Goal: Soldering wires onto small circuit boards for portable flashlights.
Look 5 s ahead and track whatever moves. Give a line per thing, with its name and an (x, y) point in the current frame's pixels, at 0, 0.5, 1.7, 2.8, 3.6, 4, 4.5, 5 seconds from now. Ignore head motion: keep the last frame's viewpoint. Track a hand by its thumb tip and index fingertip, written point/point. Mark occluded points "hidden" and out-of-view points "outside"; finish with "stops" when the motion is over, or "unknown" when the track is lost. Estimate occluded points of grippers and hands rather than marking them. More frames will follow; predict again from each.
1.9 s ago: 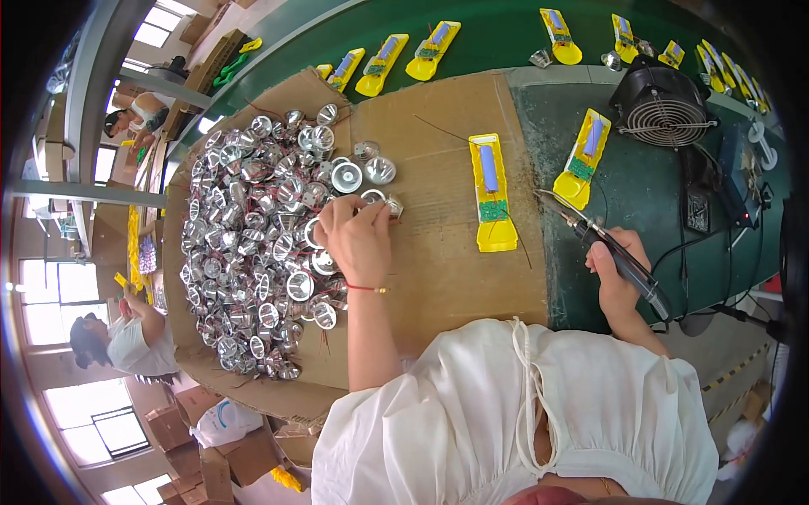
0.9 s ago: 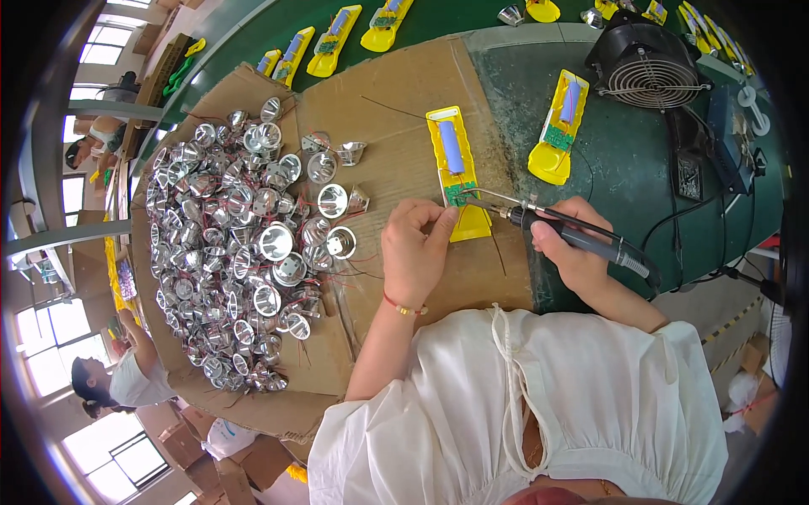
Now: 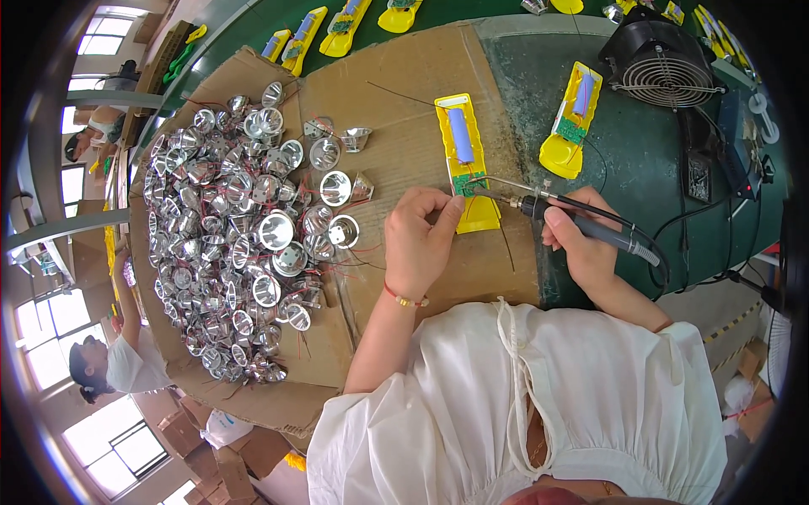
soldering iron with solder feeder: (583, 225) (597, 228) (600, 234) (622, 224) (622, 223) (592, 226) (584, 225) (591, 220)
yellow flashlight housing with battery: (401, 10) (401, 10) (401, 10) outside (465, 141) stops
silver reflector cup with wires: hidden hidden hidden hidden (353, 144) (457, 235) (462, 235) (462, 231)
left hand: (457, 200)/(451, 206) (457, 199)/(450, 206) (468, 204)/(464, 203) (449, 5)/outside (330, 113)/(320, 114) (443, 185)/(442, 191) (464, 184)/(457, 185) (463, 181)/(456, 184)
right hand: (549, 210)/(554, 205) (566, 210)/(572, 208) (568, 218)/(573, 213) (596, 200)/(601, 199) (598, 203)/(603, 198) (554, 212)/(562, 198) (546, 206)/(554, 200) (556, 203)/(561, 193)

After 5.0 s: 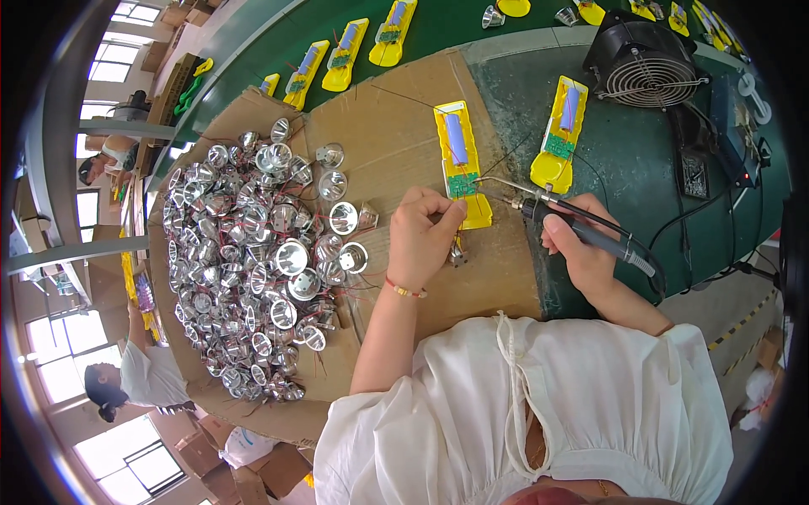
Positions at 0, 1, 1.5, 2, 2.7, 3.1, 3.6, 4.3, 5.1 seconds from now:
soldering iron with solder feeder: (584, 231) (582, 219) (614, 220) (609, 218) (606, 230) (578, 237) (571, 228) (589, 235) (580, 234)
yellow flashlight housing with battery: (461, 165) (461, 165) (473, 115) (491, 6) stops
yellow flashlight housing with battery: (392, 32) (392, 32) (392, 32) (414, 36) (461, 168) stops
silver reflector cup with wires: (456, 252) (451, 239) (482, 192) (475, 42) stops
silver reflector cup with wires: hidden hidden hidden hidden (369, 184) (389, 152) (425, 100) (480, 30) (480, 30)
left hand: (462, 204)/(456, 207) (460, 199)/(455, 206) (453, 152)/(448, 157) (425, 69)/(408, 48) (352, 178)/(352, 172) (440, 212)/(434, 213) (451, 202)/(444, 208) (428, 216)/(425, 209) (460, 204)/(453, 206)
right hand: (549, 218)/(554, 208) (549, 206)/(553, 198) (585, 204)/(589, 200) (579, 200)/(584, 197) (575, 213)/(579, 208) (537, 223)/(545, 217) (531, 216)/(537, 209) (555, 222)/(561, 214) (544, 221)/(550, 215)

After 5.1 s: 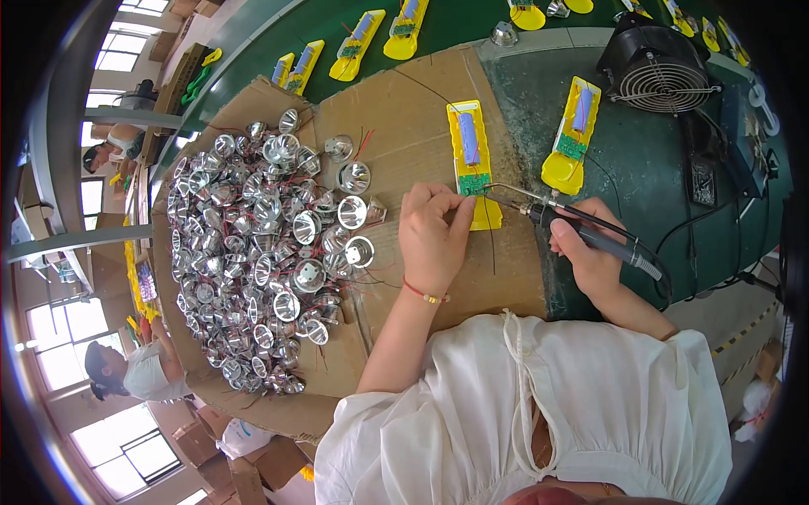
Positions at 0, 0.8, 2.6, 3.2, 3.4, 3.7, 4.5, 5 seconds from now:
soldering iron with solder feeder: (589, 236) (596, 237) (616, 232) (574, 229) (574, 229) (584, 227) (590, 234) (582, 237)
silver reflector cup with wires: hidden hidden (432, 237) hidden hidden hidden (432, 245) (455, 255)
left hand: (470, 201)/(462, 203) (470, 197)/(462, 202) (419, 183)/(420, 192) (457, 205)/(450, 209) (458, 205)/(450, 209) (458, 203)/(450, 212) (429, 237)/(429, 222) (461, 214)/(455, 212)
right hand: (554, 221)/(560, 215) (562, 220)/(568, 214) (582, 211)/(586, 205) (536, 215)/(542, 209) (536, 215)/(542, 209) (547, 212)/(553, 206) (552, 219)/(558, 213) (545, 224)/(553, 217)

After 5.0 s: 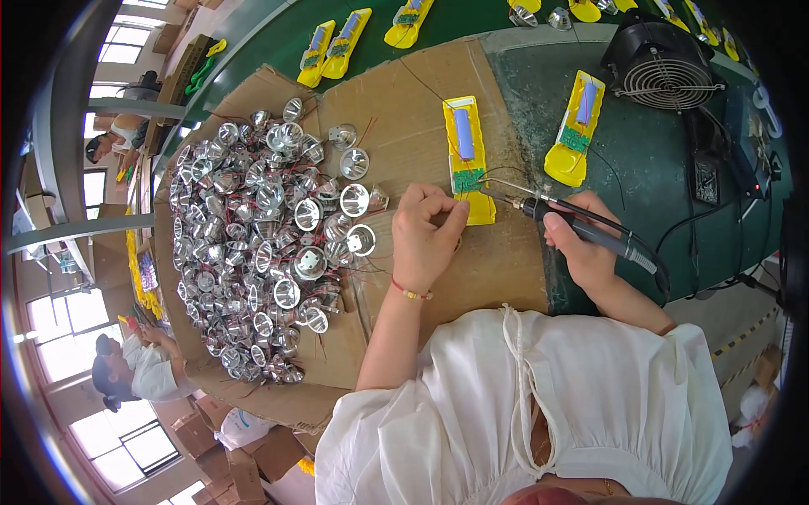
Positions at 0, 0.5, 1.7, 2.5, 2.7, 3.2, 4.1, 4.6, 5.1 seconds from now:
soldering iron with solder feeder: (585, 230) (596, 229) (632, 223) (627, 221) (626, 226) (616, 238) (580, 243) stops
yellow flashlight housing with battery: (410, 18) (410, 18) outside (463, 172) stops
silver reflector cup with wires: (456, 245) (455, 244) (487, 17) stops
silver reflector cup with wires: (354, 163) (354, 163) hidden (348, 136) (350, 135) (389, 178) hidden hidden hidden
left hand: (464, 204)/(458, 202) (465, 200)/(459, 200) (458, 17)/(438, 12) (371, 141)/(356, 133) (368, 141)/(361, 144) (390, 151)/(386, 146) (451, 207)/(445, 214) (452, 206)/(445, 215) (443, 215)/(439, 215)
right hand: (548, 215)/(556, 209) (556, 212)/(563, 205) (600, 199)/(604, 197) (597, 197)/(600, 196) (593, 201)/(597, 198) (577, 216)/(581, 210) (542, 230)/(551, 226) (550, 227)/(557, 221) (548, 227)/(554, 219)

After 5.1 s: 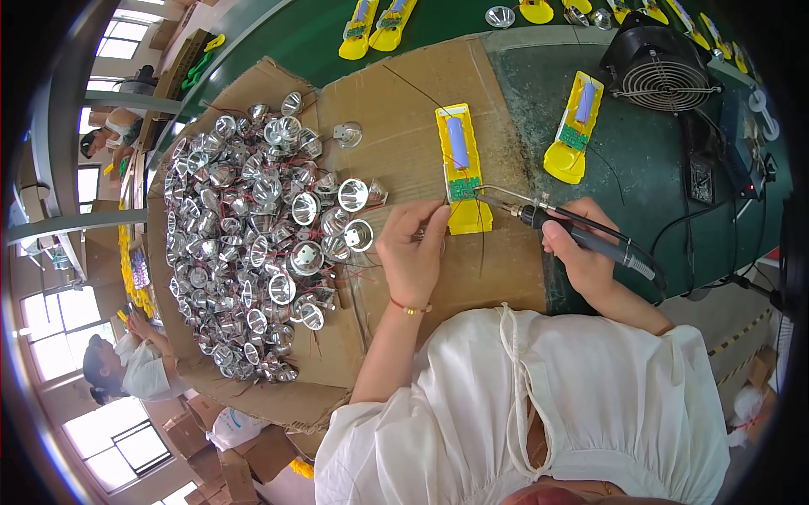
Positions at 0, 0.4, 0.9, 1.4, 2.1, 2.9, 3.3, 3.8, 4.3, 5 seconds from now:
soldering iron with solder feeder: (583, 236) (572, 229) (578, 229) (612, 227) (624, 221) (622, 227) (617, 227) (595, 221) (594, 218) (589, 205)
yellow flashlight housing with battery: (393, 19) (393, 19) (393, 19) (393, 19) (420, 7) (475, 144) stops
left hand: (441, 211)/(438, 211) (454, 206)/(448, 209) (454, 203)/(449, 207) (442, 199)/(438, 204) (423, 46)/(409, 49) (393, 127)/(381, 128) (433, 175)/(430, 177) (465, 177)/(457, 188) stops
right hand: (546, 224)/(552, 216) (536, 218)/(544, 211) (542, 217)/(548, 209) (578, 210)/(584, 204) (590, 200)/(597, 198) (591, 200)/(595, 199) (577, 208)/(583, 203) (553, 202)/(561, 195) (556, 201)/(564, 193) (547, 190)/(552, 181)

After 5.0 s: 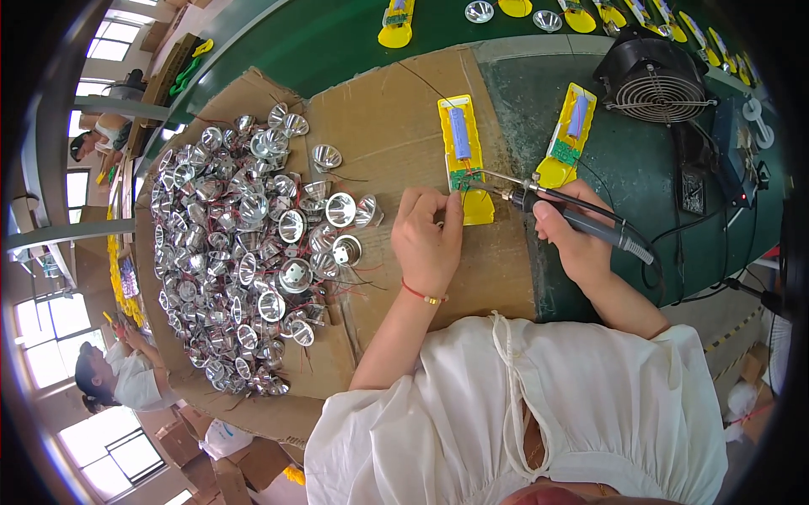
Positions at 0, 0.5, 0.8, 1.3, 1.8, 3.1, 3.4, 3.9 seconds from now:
soldering iron with solder feeder: (579, 221) (577, 219) (581, 222) (588, 227) (590, 232) (607, 240) (615, 241) (626, 238)
yellow flashlight housing with battery: (464, 159) (464, 159) (464, 159) (464, 159) (464, 159) (464, 159) (471, 145) (476, 16)
silver reflector cup with wires: hidden hidden hidden hidden hidden (445, 242) (454, 238) (454, 57)
left hand: (455, 194)/(446, 204) (455, 194)/(447, 206) (455, 193)/(448, 205) (459, 195)/(450, 205) (460, 194)/(451, 202) (449, 190)/(445, 199) (464, 175)/(458, 188) (415, 29)/(407, 32)

